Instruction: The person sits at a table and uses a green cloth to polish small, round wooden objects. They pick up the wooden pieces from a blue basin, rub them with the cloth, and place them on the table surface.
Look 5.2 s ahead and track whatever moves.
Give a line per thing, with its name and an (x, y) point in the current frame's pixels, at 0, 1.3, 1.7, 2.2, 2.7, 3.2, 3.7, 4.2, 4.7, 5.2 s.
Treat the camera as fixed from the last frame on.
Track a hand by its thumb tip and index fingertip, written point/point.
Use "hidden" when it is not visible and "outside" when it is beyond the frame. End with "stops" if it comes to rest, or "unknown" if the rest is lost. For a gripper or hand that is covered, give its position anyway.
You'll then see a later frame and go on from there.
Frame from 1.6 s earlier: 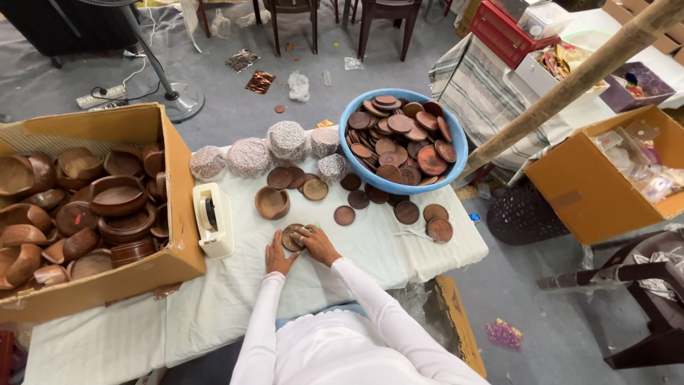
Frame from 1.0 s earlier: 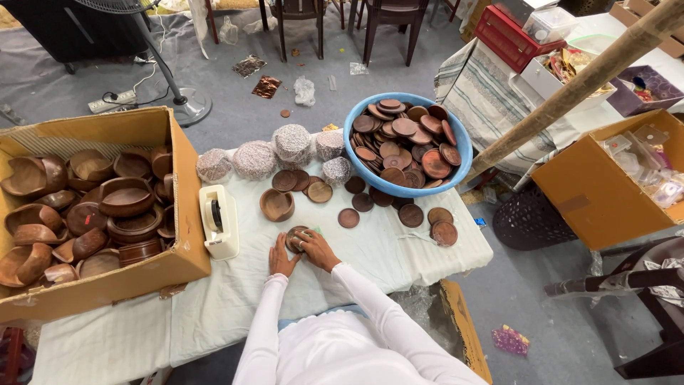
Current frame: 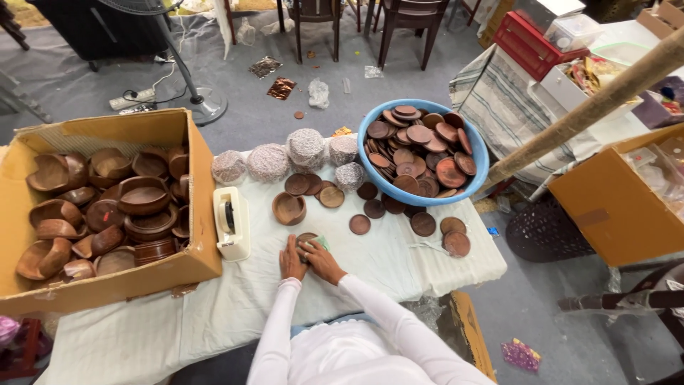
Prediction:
small green cloth: (317, 244) (312, 250) (297, 254) (296, 242) (305, 244) (305, 251) (295, 252) (294, 251) (303, 244) (306, 251)
right hand: (310, 263)/(295, 249) (317, 253)/(306, 245) (300, 256)/(292, 247) (301, 245)/(292, 236) (309, 248)/(300, 237) (310, 257)/(299, 247) (301, 257)/(289, 246) (301, 257)/(290, 246) (307, 249)/(299, 236) (307, 259)/(304, 244)

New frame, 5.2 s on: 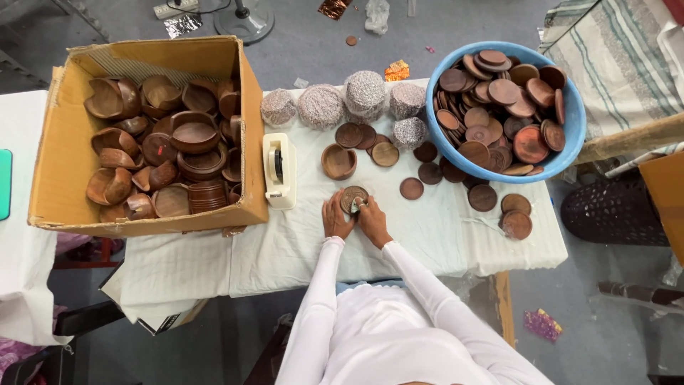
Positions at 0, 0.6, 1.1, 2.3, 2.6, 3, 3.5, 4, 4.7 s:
small green cloth: (357, 203) (356, 195) (359, 208) (354, 196) (358, 206) (356, 195) (356, 188) (361, 214) (357, 212)
right hand: (358, 212)/(356, 197) (361, 200)/(354, 187) (364, 215)/(351, 209) (359, 199)/(350, 187) (366, 212)/(351, 202) (361, 199)/(351, 185) (361, 194)/(353, 181) (367, 217)/(353, 209) (363, 214)/(354, 207)

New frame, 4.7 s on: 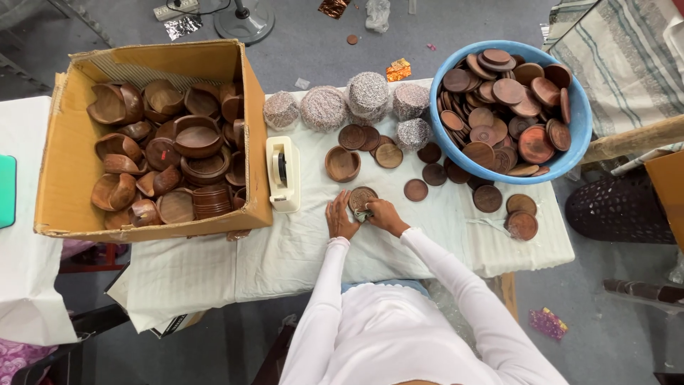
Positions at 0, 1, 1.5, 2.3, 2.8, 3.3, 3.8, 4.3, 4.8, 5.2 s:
small green cloth: (361, 215) (359, 199) (359, 214) (356, 215) (353, 203) (355, 208) (358, 210) (355, 197) (360, 207) (358, 209)
left hand: (363, 216)/(348, 189) (368, 220)/(351, 190) (367, 218)/(350, 188) (366, 217)/(344, 187) (362, 214)/(339, 186) (362, 214)/(340, 180) (366, 210)/(341, 178) (369, 212)/(348, 180) (369, 215)/(352, 176) (366, 215)/(347, 179)
right hand: (367, 217)/(359, 210) (363, 200)/(358, 191) (364, 219)/(359, 208) (361, 222)/(355, 210) (362, 203)/(353, 196) (358, 211)/(353, 203) (361, 214)/(354, 205) (363, 202)/(354, 193) (362, 210)/(358, 203) (361, 212)/(351, 202)

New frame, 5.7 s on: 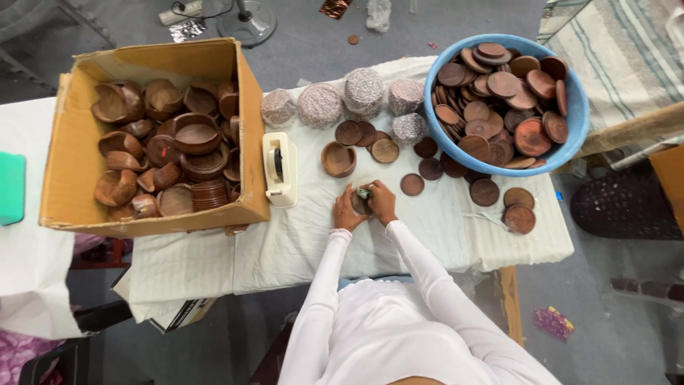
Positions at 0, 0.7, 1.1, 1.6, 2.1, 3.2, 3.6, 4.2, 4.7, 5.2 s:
small green cloth: (363, 194) (363, 196) (365, 214) (355, 197) (355, 193) (354, 199) (355, 195) (348, 197) (353, 193) (353, 206)
right hand: (370, 195)/(361, 186) (371, 199)/(362, 188) (369, 216)/(364, 206) (361, 198)/(354, 189) (362, 192)/(355, 187) (361, 202)/(352, 192) (359, 201)/(353, 189) (352, 199)/(347, 189) (358, 199)/(350, 185) (357, 213)/(347, 205)

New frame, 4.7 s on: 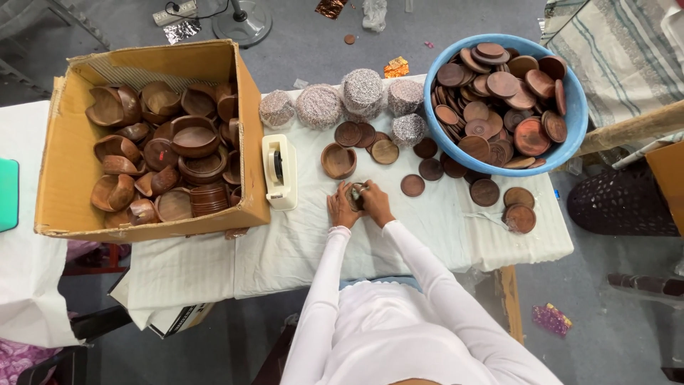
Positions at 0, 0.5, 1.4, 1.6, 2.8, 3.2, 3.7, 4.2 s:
small green cloth: (357, 192) (358, 205) (362, 196) (371, 193) (371, 192) (359, 198) (358, 192) (371, 196)
right hand: (362, 198)/(354, 184) (362, 212)/(351, 205) (366, 204)/(358, 190) (376, 199)/(362, 192) (379, 196)/(366, 185) (363, 213)/(348, 201) (358, 206)/(351, 186) (373, 206)/(360, 195)

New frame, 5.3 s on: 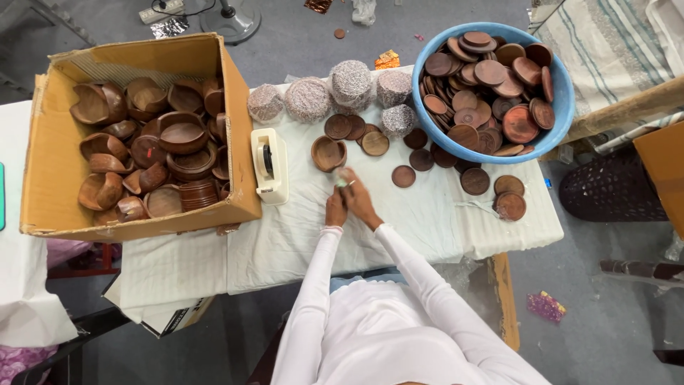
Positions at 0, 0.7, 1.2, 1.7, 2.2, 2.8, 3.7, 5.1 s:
round wooden coaster: (342, 182) (344, 182) (353, 189) (351, 200) (344, 196) stops
small green cloth: (340, 179) (344, 178) (346, 191) (348, 207) (345, 206) (341, 205) (351, 200) (353, 195)
left hand: (344, 195)/(342, 186) (345, 201)/(342, 191) (349, 199)/(349, 190) (340, 189)/(348, 182) (317, 184)/(335, 185) stops
right hand: (341, 186)/(339, 169) (342, 186)/(338, 169) (351, 199)/(347, 182) (348, 216)/(343, 199) (340, 225)/(334, 198) (342, 218)/(336, 195) (348, 202)/(353, 183) (357, 207)/(344, 187)

